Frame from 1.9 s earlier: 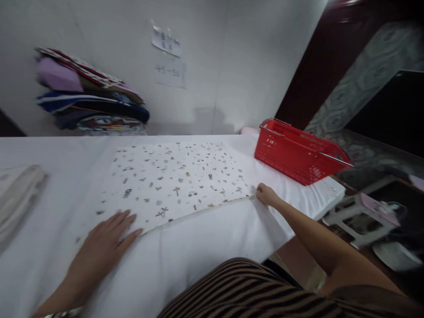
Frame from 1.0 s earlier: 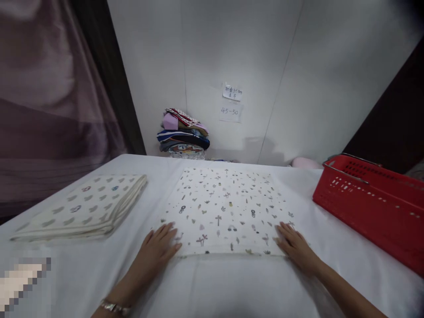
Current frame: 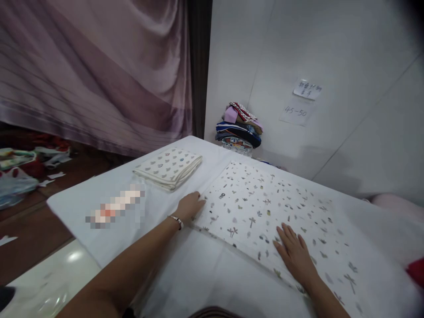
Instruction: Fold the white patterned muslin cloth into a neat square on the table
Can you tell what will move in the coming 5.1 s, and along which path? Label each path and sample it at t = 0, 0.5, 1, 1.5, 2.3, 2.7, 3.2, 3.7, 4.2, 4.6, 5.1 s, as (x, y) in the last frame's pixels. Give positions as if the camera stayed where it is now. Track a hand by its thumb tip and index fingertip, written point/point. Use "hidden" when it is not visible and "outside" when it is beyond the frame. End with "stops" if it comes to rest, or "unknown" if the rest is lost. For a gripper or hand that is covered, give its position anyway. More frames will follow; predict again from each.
left hand: (203, 200)/(199, 197) (204, 201)/(199, 201) (203, 195)/(199, 201) (203, 192)/(198, 201) (203, 185)/(202, 194) (211, 185)/(206, 187) (211, 184)/(206, 190) (213, 181)/(206, 186) (216, 185)/(210, 189) stops

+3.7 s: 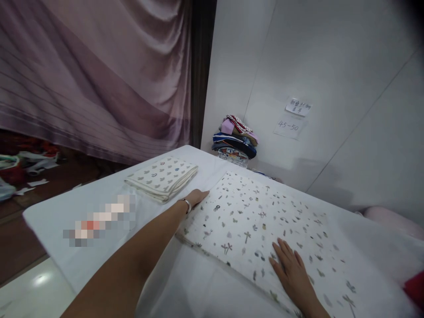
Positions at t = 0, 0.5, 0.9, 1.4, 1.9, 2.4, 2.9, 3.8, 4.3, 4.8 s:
left hand: (209, 193)/(202, 198) (212, 196)/(205, 201) (209, 197)/(203, 201) (209, 197)/(203, 200) (205, 195)/(199, 204) (202, 201)/(198, 207) (200, 201)/(198, 206) (204, 198)/(199, 205) (200, 212)/(194, 215) (198, 212)/(193, 215)
right hand: (273, 261)/(272, 245) (273, 261)/(272, 244) (273, 262)/(272, 245) (273, 261)/(272, 245) (272, 261)/(272, 245) (272, 261)/(273, 245) (272, 261)/(272, 244) (272, 261)/(272, 245) (272, 258)/(271, 243) (238, 285)/(232, 256)

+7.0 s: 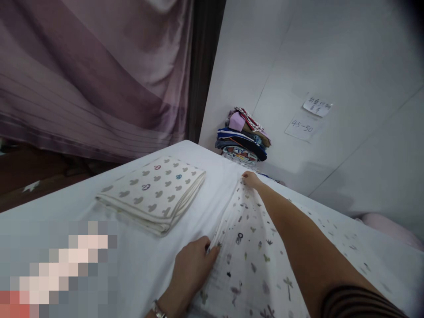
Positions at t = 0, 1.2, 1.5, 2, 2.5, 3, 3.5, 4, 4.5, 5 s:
white patterned muslin cloth: (282, 240) (281, 242) (283, 243) (285, 246) (285, 246) (287, 246) (287, 248) (287, 246) stops
left hand: (215, 245)/(209, 256) (212, 248)/(208, 254) (212, 248)/(208, 253) (214, 247)/(208, 251) (221, 246)/(213, 248) (223, 249)/(216, 252) (223, 249)/(216, 253) (216, 247)/(210, 250) stops
right hand: (244, 179)/(242, 178) (241, 185)/(240, 182) (237, 189)/(237, 187) (237, 187)/(239, 193) (228, 196)/(235, 195) (232, 195)/(236, 196) unknown

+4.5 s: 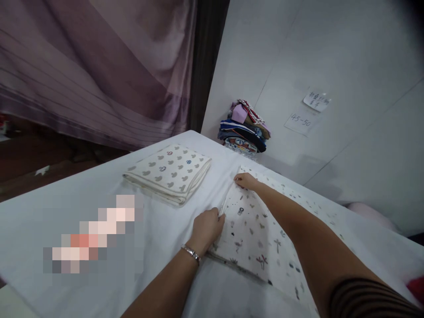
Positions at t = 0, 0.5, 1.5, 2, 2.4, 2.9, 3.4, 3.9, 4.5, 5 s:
right hand: (237, 182)/(234, 182) (239, 184)/(236, 182) (238, 182)/(233, 180) (242, 183)/(238, 184) (240, 181)/(235, 183) (240, 182)/(236, 183) (243, 182)/(239, 182) (242, 181)/(238, 182) (246, 182)/(241, 182) (241, 183)/(239, 183)

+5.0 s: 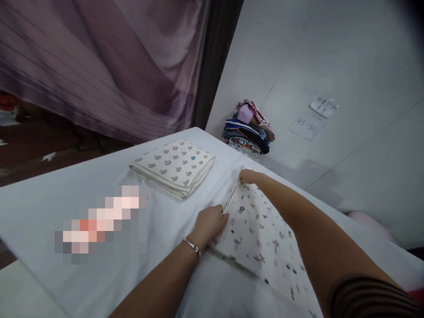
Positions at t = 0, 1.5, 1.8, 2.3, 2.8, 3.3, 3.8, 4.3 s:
white patterned muslin cloth: (279, 220) (277, 222) (276, 221) (275, 222) (275, 221) (276, 221) (285, 224) (286, 228)
left hand: (227, 214)/(221, 217) (225, 209)/(219, 216) (223, 207)/(219, 217) stops
right hand: (242, 183)/(241, 183) (239, 180)/(235, 180) (242, 179)/(236, 178) (244, 172)/(239, 170) (245, 169)/(245, 170) (244, 169)/(244, 171) (242, 189)/(244, 183) (254, 222)/(255, 209)

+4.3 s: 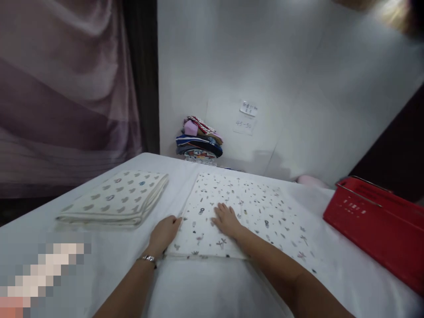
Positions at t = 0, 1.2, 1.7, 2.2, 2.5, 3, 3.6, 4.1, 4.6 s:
white patterned muslin cloth: (244, 211) (249, 213) (246, 212) (238, 209) (238, 208) (238, 209) (250, 214) (261, 218) (266, 220)
left hand: (180, 218)/(178, 227) (187, 220)/(181, 229) (181, 226)/(178, 234) (178, 229)/(175, 239) (179, 228)/(176, 239) (179, 230)/(176, 240) (200, 233)/(193, 237) (289, 240)/(284, 237) (323, 245)/(319, 243)
right hand: (213, 218)/(214, 207) (254, 235)/(253, 224) (237, 207)/(233, 204) (205, 177)/(204, 172) (204, 178)/(202, 174) (203, 175)/(203, 174) (225, 167)/(224, 167) (267, 169)/(267, 170) (283, 173)/(281, 169)

